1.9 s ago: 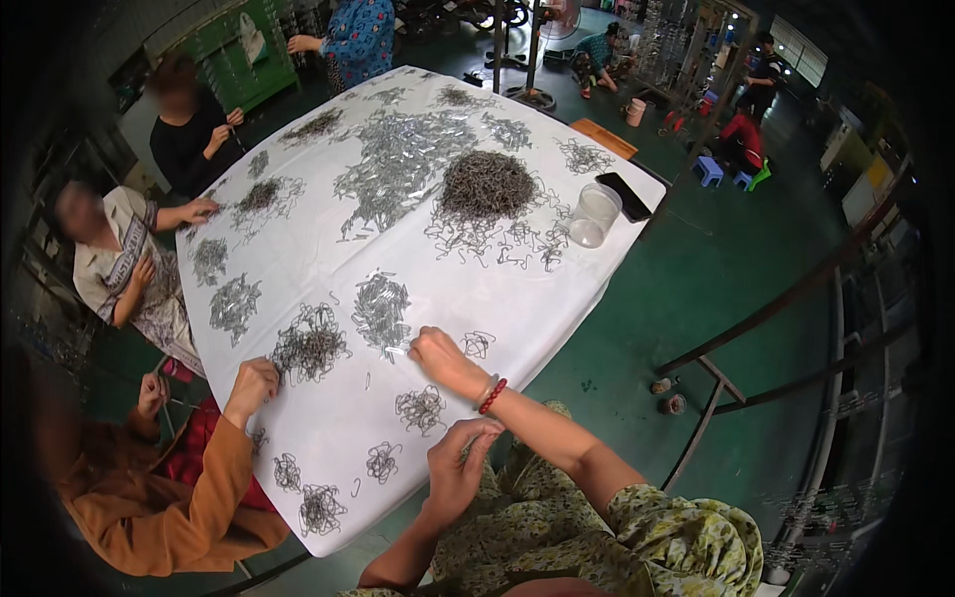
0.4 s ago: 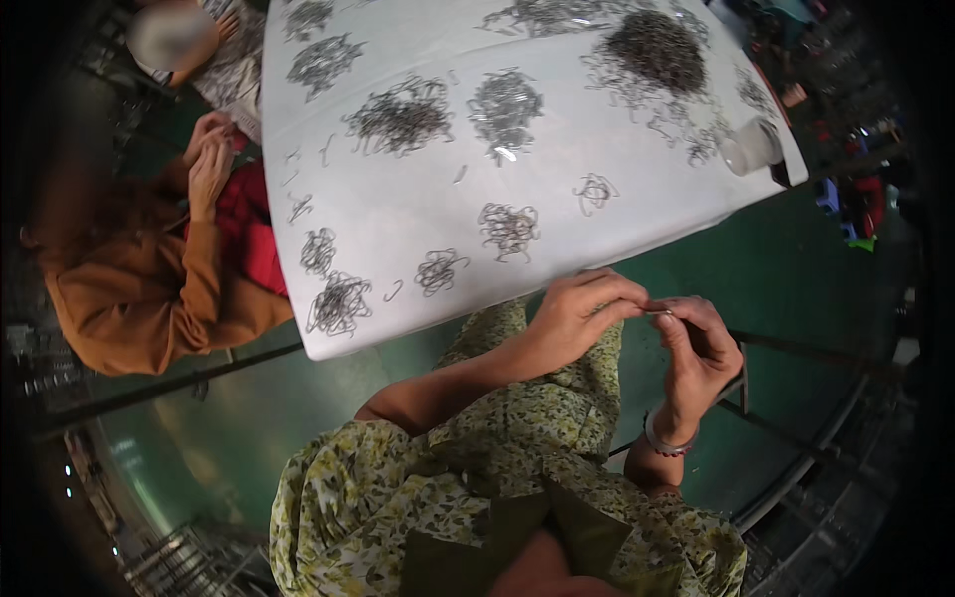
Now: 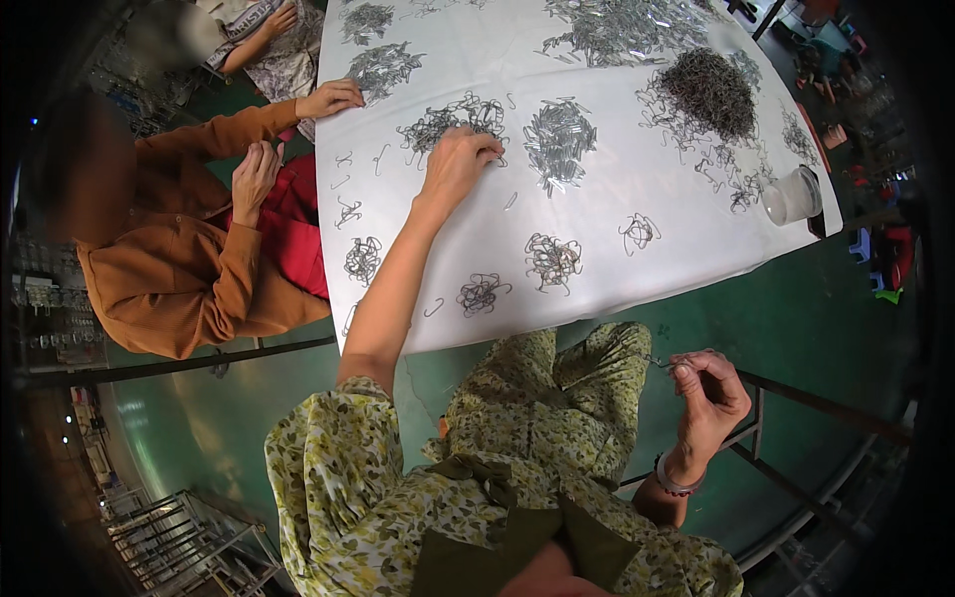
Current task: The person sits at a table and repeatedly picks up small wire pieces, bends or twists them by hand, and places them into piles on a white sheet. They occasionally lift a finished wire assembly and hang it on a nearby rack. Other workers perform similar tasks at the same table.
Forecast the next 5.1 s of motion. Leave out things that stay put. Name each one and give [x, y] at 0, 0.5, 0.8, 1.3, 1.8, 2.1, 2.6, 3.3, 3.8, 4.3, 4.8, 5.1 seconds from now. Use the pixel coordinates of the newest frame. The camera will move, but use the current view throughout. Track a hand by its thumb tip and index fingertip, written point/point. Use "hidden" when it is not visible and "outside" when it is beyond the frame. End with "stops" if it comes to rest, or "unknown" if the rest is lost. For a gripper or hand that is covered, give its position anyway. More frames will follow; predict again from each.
chain of wire hooks and metal clips: [651, 361] [654, 357] [649, 368] [648, 368] [665, 364] [676, 361] hidden hidden hidden hidden [695, 373] [695, 373]
dark wire hook: hidden hidden hidden [508, 140] [669, 358] [677, 358] hidden hidden hidden hidden hidden hidden
flat silver metal clip: hidden hidden hidden hidden hidden hidden hidden hidden [573, 187] [639, 225] [706, 391] [706, 371]
left hand: [493, 156]/[495, 151] [493, 138]/[490, 135] [465, 141]/[462, 138] [503, 145]/[503, 144] [663, 366]/[670, 354] [667, 357]/[674, 349] [663, 388]/[668, 376] [647, 368]/[651, 357] [655, 375]/[660, 365] [677, 388]/[680, 381] [686, 377]/[691, 365] [689, 376]/[694, 362]
right hand: [675, 368]/[687, 359] [668, 364]/[675, 353] [661, 375]/[668, 364] [659, 379]/[666, 366] [669, 365]/[675, 354] [673, 367]/[683, 353] [611, 185]/[608, 178] [571, 184]/[566, 178] [585, 201]/[578, 194] [639, 231]/[646, 229] [705, 393]/[718, 382] [707, 377]/[717, 370]

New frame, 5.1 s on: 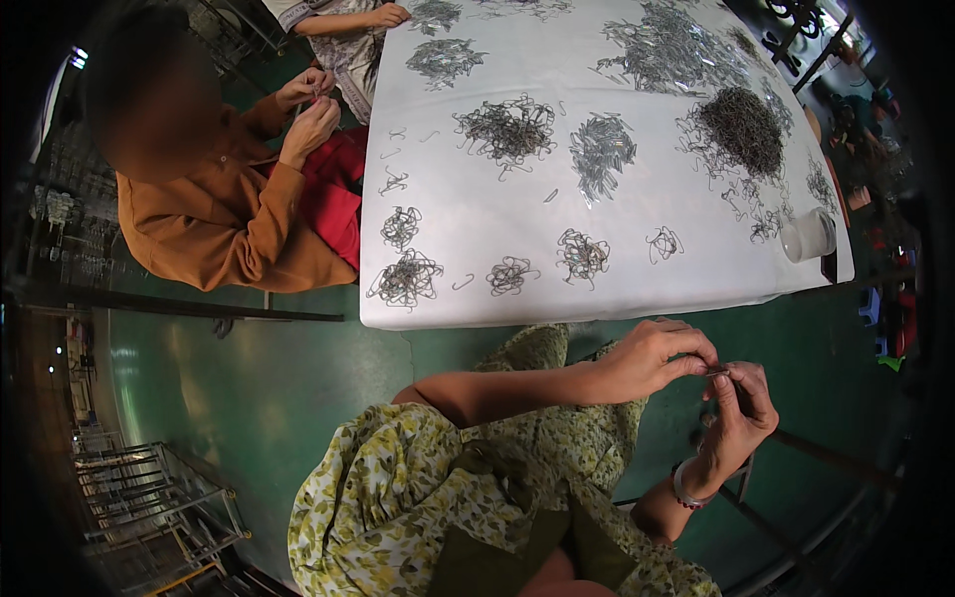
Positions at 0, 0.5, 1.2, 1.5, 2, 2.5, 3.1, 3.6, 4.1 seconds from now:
chain of wire hooks and metal clips: [707, 370] [672, 355] [672, 362] [698, 371] [692, 356] hidden hidden [706, 357] [698, 359]
dark wire hook: hidden [517, 166] [637, 260] [701, 371] hidden hidden hidden hidden hidden
flat silver metal clip: hidden hidden hidden hidden hidden hidden [635, 198] [712, 359] [709, 358]
left hand: [701, 374]/[707, 361] [514, 166]/[504, 175] [633, 251]/[635, 247] [690, 375]/[695, 365] [683, 355]/[687, 342] [675, 358]/[682, 346] [678, 360]/[686, 352] [696, 357]/[701, 347] [685, 358]/[695, 336]
right hand: [718, 375]/[728, 368] [700, 361]/[708, 355] [695, 363]/[701, 350] [691, 372]/[700, 359] [689, 361]/[700, 346] [614, 199]/[612, 193] [641, 208]/[640, 200] [711, 369]/[719, 355] [715, 364]/[723, 353]

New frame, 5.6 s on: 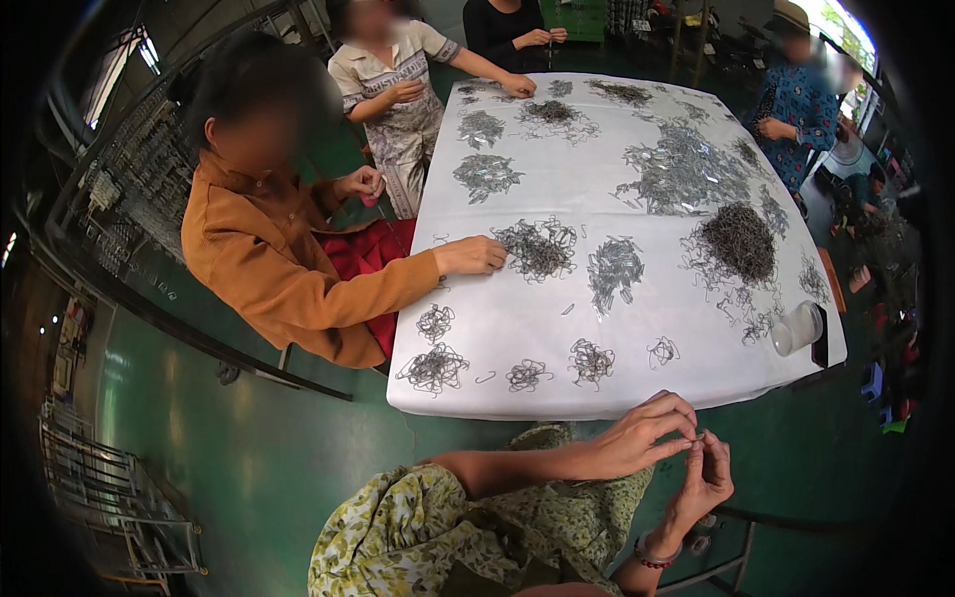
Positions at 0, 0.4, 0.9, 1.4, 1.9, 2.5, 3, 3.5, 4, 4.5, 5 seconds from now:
chain of wire hooks and metal clips: [695, 439] [696, 438] [693, 443] [690, 447] [688, 451] [696, 446] [700, 450] [667, 442] [660, 438] [659, 459] [663, 440]
flat silver metal clip: hidden hidden hidden [677, 339] [700, 453] [703, 447] [709, 448] hidden hidden hidden hidden
left hand: [683, 447]/[684, 437] [683, 443]/[687, 429] [666, 471]/[678, 460] [664, 462]/[671, 455] [678, 452]/[686, 444] [686, 448]/[690, 438] [687, 454]/[693, 443] [530, 277]/[530, 273] [525, 266]/[523, 262] [542, 283]/[533, 278] [522, 247]/[512, 244]
right hand: [692, 446]/[702, 434] [711, 442]/[728, 423] [628, 305]/[625, 301] [676, 350]/[676, 338] [696, 464]/[705, 450] [703, 451]/[710, 442] [715, 448]/[719, 442] [692, 446]/[702, 437] [694, 446]/[703, 439] [692, 459]/[703, 451] [702, 454]/[712, 446]

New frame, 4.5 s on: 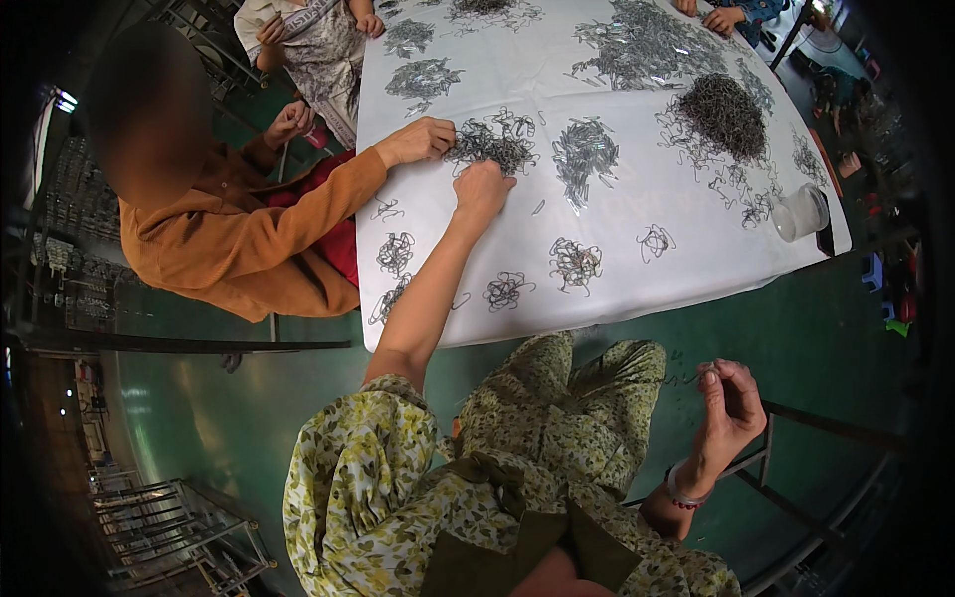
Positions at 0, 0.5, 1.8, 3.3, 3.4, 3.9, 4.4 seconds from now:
chain of wire hooks and metal clips: [667, 378] [669, 355] [662, 362] [711, 347] [711, 342] [707, 344] hidden
dark wire hook: hidden hidden [405, 290] [715, 343] [715, 338] hidden hidden
left hand: [505, 184]/[494, 179] [474, 149]/[462, 148] [406, 288]/[399, 285] [702, 359]/[699, 352] [702, 359]/[698, 350] [698, 357]/[699, 344] [688, 393]/[696, 381]
right hand: [705, 375]/[717, 367] [716, 369]/[726, 361] [720, 382]/[732, 368] [717, 349]/[725, 331] [715, 348]/[725, 330] [752, 312]/[759, 292] [617, 187]/[617, 182]

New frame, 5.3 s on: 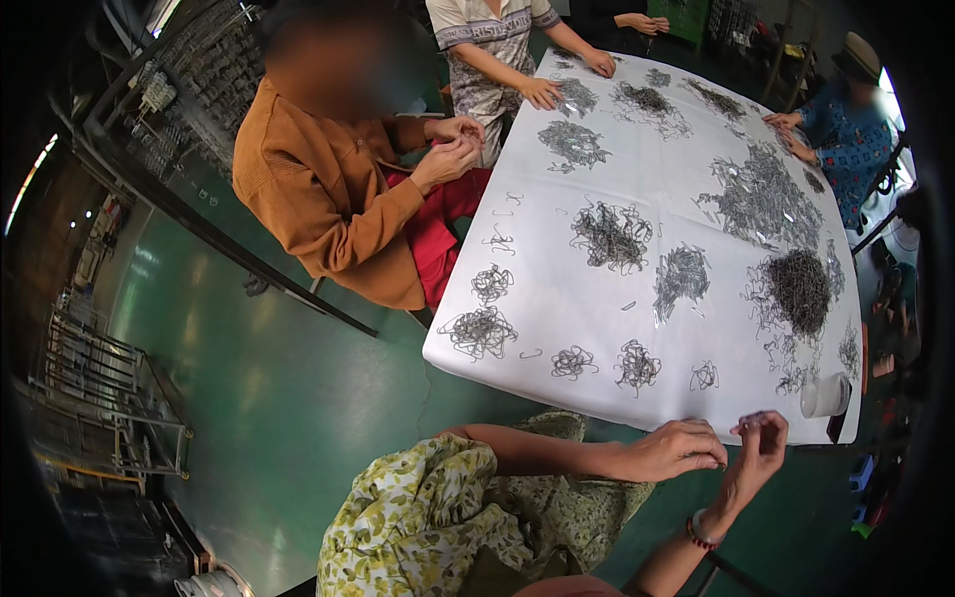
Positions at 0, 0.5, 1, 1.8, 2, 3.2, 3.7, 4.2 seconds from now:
chain of wire hooks and metal clips: hidden [725, 478] [689, 463] [685, 476] [687, 471] [708, 480] hidden hidden
flat silver metal clip: [737, 430] [732, 477] hidden hidden hidden hidden hidden hidden
dark wire hook: hidden hidden hidden hidden [598, 224] [711, 480] hidden hidden
flat silver metal clip: hidden hidden hidden hidden hidden [706, 314] [706, 314] [734, 359]
left hand: [710, 470]/[718, 460] [718, 477]/[725, 467] [679, 361]/[680, 353] [577, 227]/[577, 224] [596, 227]/[589, 224] [700, 479]/[710, 473] [702, 486]/[714, 476] [710, 473]/[717, 467]
right hand: [752, 420]/[759, 416] [733, 486]/[741, 477] [719, 491]/[734, 484] [707, 484]/[721, 476] [698, 487]/[710, 479] [699, 485]/[714, 477] [718, 326]/[716, 320] [726, 368]/[733, 355]

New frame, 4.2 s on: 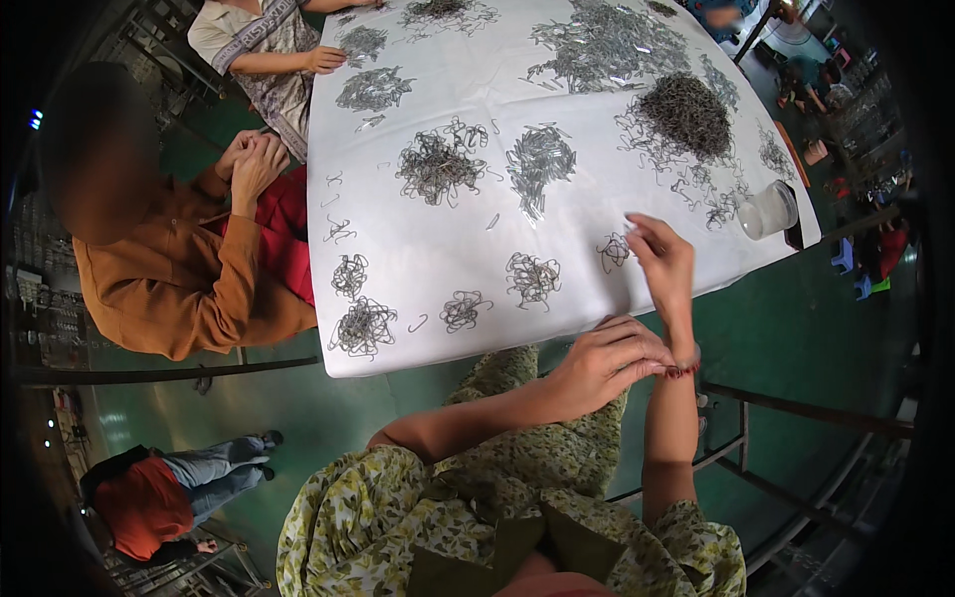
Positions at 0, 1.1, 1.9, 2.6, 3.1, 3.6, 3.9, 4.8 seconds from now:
chain of wire hooks and metal clips: hidden [685, 338] [649, 357] [661, 356] [733, 354] [747, 358] [781, 378] [764, 511]
flat silver metal clip: [630, 225] [699, 341] hidden hidden hidden hidden hidden hidden
dark wire hook: hidden hidden [516, 168] [708, 342] [740, 350] hidden hidden hidden
left hand: [658, 367]/[664, 359] [679, 343]/[680, 331] [511, 170]/[515, 164] [705, 322]/[706, 316] [723, 359]/[724, 346] [743, 359]/[746, 352] [768, 387]/[779, 374] [517, 164]/[520, 159]
right hand: [629, 236]/[629, 219] [701, 339]/[711, 322] [716, 342]/[730, 331] [716, 339]/[726, 320] [740, 354]/[751, 339] [737, 359]/[746, 347] [768, 384]/[764, 372] unknown

